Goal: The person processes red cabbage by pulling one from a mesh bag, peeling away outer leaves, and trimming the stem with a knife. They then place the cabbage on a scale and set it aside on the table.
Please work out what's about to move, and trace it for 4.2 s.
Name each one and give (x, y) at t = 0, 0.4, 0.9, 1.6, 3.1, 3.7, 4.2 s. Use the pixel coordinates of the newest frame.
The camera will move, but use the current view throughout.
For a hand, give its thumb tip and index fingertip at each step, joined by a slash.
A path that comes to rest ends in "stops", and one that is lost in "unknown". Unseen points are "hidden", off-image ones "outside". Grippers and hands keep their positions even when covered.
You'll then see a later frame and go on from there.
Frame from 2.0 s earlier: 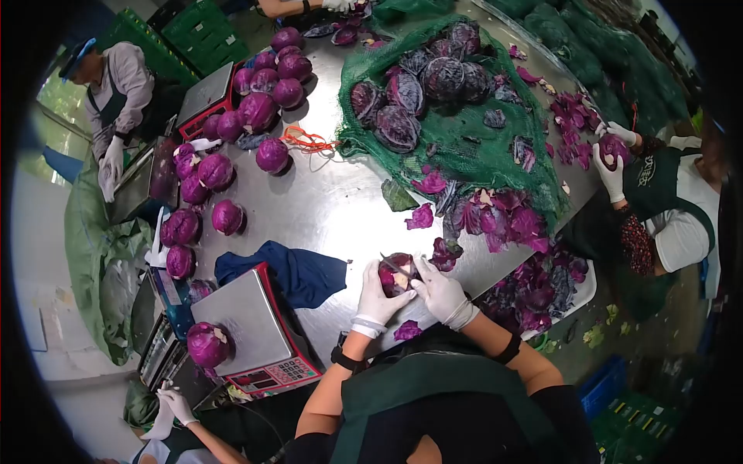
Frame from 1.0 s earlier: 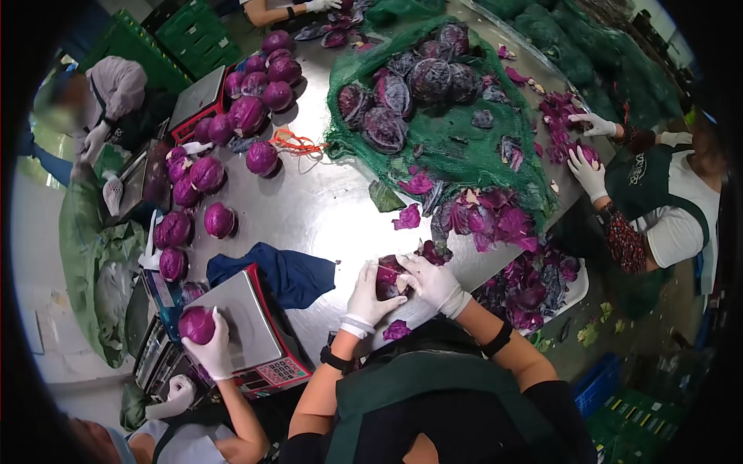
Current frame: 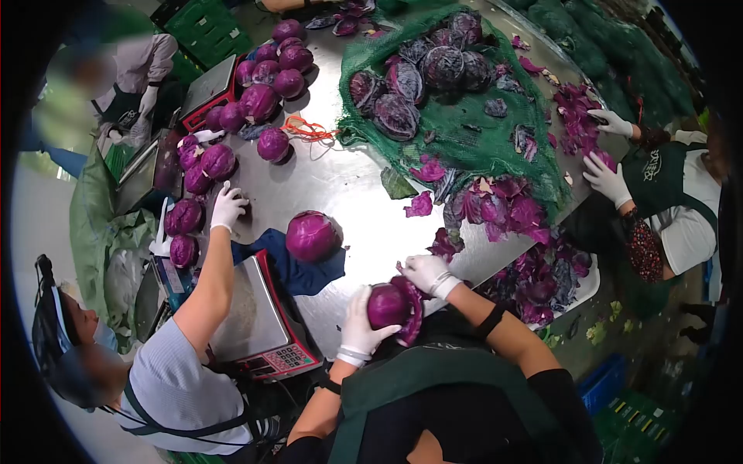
red cabbage: (389, 306) (351, 289) (264, 225) (269, 166) stops
red cabbage: (312, 235) (312, 235) (312, 235) (350, 264) (385, 286) (383, 284) (386, 293)
knife with wooden handle: hidden hidden hidden (406, 257) (427, 227) (421, 242) (415, 254)
purple cabbage leaf: (412, 309) (421, 286) hidden hidden hidden hidden hidden
left hand: (396, 327)/(366, 287) (326, 292)/(338, 278) (231, 234)/(253, 218) (341, 275)/(315, 259) (398, 311)/(356, 275) (399, 309)/(355, 273) (395, 322)/(363, 279)
right hand: (400, 274)/(405, 271) (443, 269)/(443, 268) (502, 265)/(506, 247) (400, 264)/(395, 259) (424, 247)/(427, 221) (395, 285)/(411, 277) (414, 281)/(421, 266)

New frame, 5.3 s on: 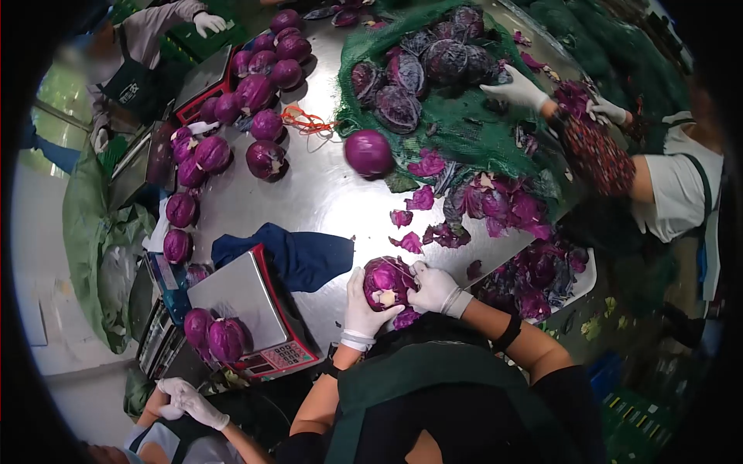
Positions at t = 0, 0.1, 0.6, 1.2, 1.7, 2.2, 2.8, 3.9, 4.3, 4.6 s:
red cabbage: (388, 283) (388, 283) (373, 288) (390, 293) (387, 293) (382, 285) (388, 295) (364, 264) (356, 266) (320, 216)
knife with wooden handle: (407, 271) (410, 270) (388, 262) (375, 269) (389, 267) (401, 265) hidden hidden (447, 212) (444, 217)
left hand: (399, 310)/(360, 270) (397, 311)/(360, 268) (384, 308)/(349, 274) (396, 315)/(368, 271) (392, 318)/(365, 270) (390, 313)/(361, 269) (391, 323)/(371, 274) (371, 287)/(335, 254) (315, 270)/(347, 252) (286, 226)/(312, 214)
right hand: (406, 293)/(417, 273) (417, 285)/(422, 272) (385, 282)/(392, 268) (391, 286)/(391, 268) (413, 250)/(417, 244) (402, 280)/(403, 267) (412, 265)/(415, 263) (390, 281)/(404, 260) (437, 233)/(445, 222) (424, 256)/(427, 240)

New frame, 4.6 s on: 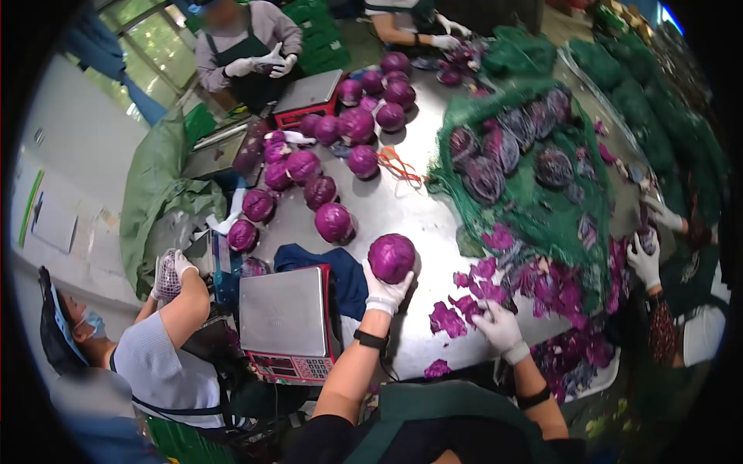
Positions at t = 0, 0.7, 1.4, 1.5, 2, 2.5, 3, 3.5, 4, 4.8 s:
red cabbage: (391, 258) (327, 174) stops
red cabbage: (483, 180) (484, 179) (523, 229) (519, 270) (445, 332) (450, 340) (453, 336) (451, 337) (424, 340) (448, 334)
knife with wooden handle: (500, 288) (491, 296) (549, 284) (523, 312) (495, 328) (469, 341) (467, 351) (467, 344) hidden hidden
left hand: (361, 257)/(385, 253) (477, 175)/(455, 166) (524, 252)/(498, 202) (513, 293)/(497, 240) (444, 357)/(430, 315) (453, 362)/(435, 323) (455, 356)/(437, 326) (455, 357)/(437, 323) (419, 355)/(411, 318) (441, 361)/(438, 327)
right hand: (475, 318)/(481, 305) (498, 315)/(502, 291) (537, 291)/(540, 270) (519, 290)/(522, 268) (469, 314)/(464, 303) (478, 355)/(476, 342) (479, 365)/(477, 359) (471, 357)/(471, 354) (521, 367)/(519, 364) (469, 318)/(471, 318)

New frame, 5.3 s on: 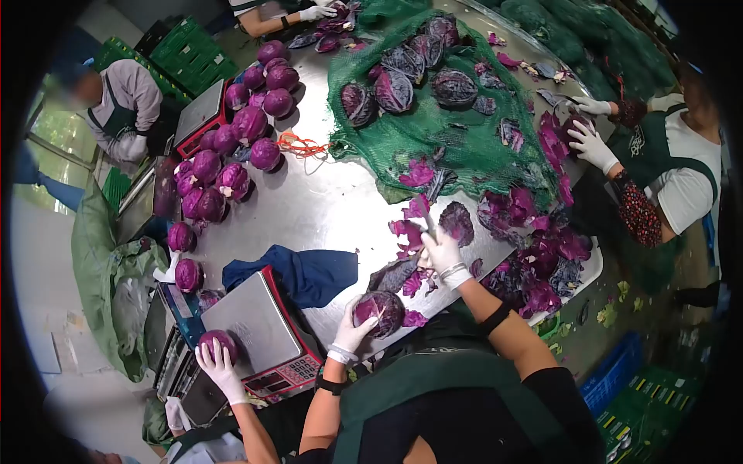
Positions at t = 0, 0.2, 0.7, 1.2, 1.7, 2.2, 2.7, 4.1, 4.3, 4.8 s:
red cabbage: (378, 313) (374, 307) (412, 273) (428, 270) (408, 276) (409, 272) (403, 277) (416, 279) (422, 277) (413, 290)
knife with wooden handle: (430, 223) (378, 266) (414, 246) (447, 228) (407, 274) (413, 264) hidden (416, 267) (442, 248) (412, 265)
left hand: (377, 320)/(361, 296) (357, 307)/(358, 294) (383, 268)/(416, 269) (404, 263)/(425, 266) (413, 281)/(388, 257) (414, 269)/(399, 251) (403, 276)/(392, 261) (426, 288)/(396, 269) (429, 289)/(400, 269) (420, 299)/(395, 276)
right hand: (414, 242)/(413, 242) (391, 262)/(388, 254) (485, 264)/(491, 236) (447, 244)/(447, 245) (426, 286)/(432, 276) (420, 289)/(436, 279) (422, 270)/(428, 258) (432, 282)/(438, 255) (446, 261)/(447, 254) (417, 302)/(426, 251)

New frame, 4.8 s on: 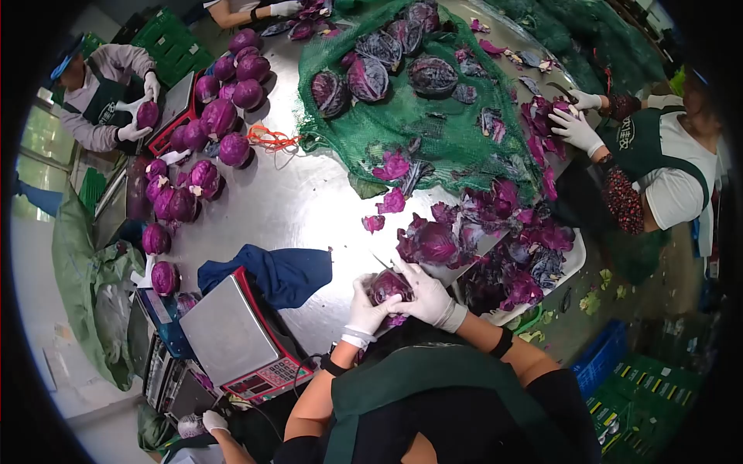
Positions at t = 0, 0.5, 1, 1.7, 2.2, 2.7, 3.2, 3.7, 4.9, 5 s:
knife with wooden handle: (387, 266) (412, 281) (392, 269) hidden hidden hidden (417, 255) (397, 263) (389, 276) (389, 277)
left hand: (396, 300)/(370, 275) (390, 296)/(374, 275) (397, 303)/(371, 279) (380, 306)/(366, 267) (395, 299)/(366, 267) (388, 301)/(355, 278) (393, 308)/(358, 274) (397, 304)/(355, 270) (392, 308)/(364, 266) (391, 306)/(362, 266)
right hand: (393, 305)/(400, 251) (413, 294)/(423, 283) (402, 290)/(406, 270) (399, 271)/(403, 264) (427, 250)/(430, 250) (419, 265)/(426, 265) (420, 275)/(426, 270) (402, 273)/(408, 266) (407, 276)/(418, 259) (398, 293)/(407, 276)

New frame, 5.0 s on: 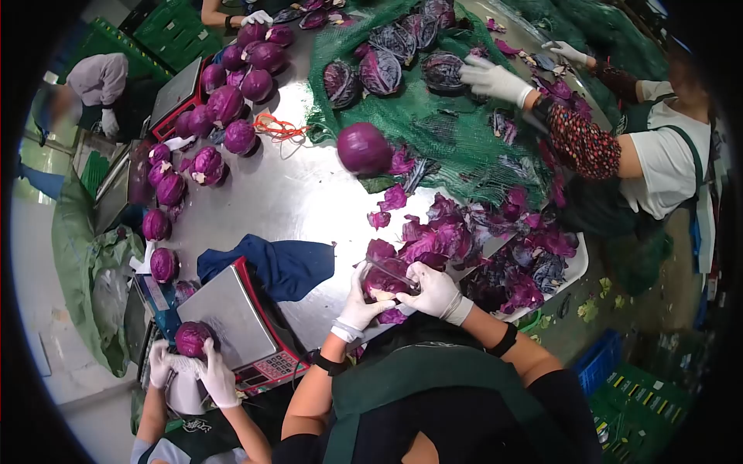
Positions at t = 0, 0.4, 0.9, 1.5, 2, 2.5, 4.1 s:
red cabbage: (388, 281) (384, 279) (402, 287) (398, 287) (370, 290) (337, 289) hidden
red cabbage: (340, 84) (340, 84) (340, 84) (340, 84) (340, 84) (340, 84) (374, 176)
left hand: (393, 305)/(365, 262) (384, 301)/(362, 265) (411, 306)/(388, 262) (398, 316)/(390, 265) (369, 302)/(357, 271) (318, 295)/(325, 267) (367, 174)/(354, 163)
right hand: (401, 292)/(411, 275) (402, 294)/(419, 286) (407, 291)/(422, 281) (420, 282)/(427, 277) (416, 262)/(421, 260) (401, 252)/(407, 234) (387, 161)/(385, 156)

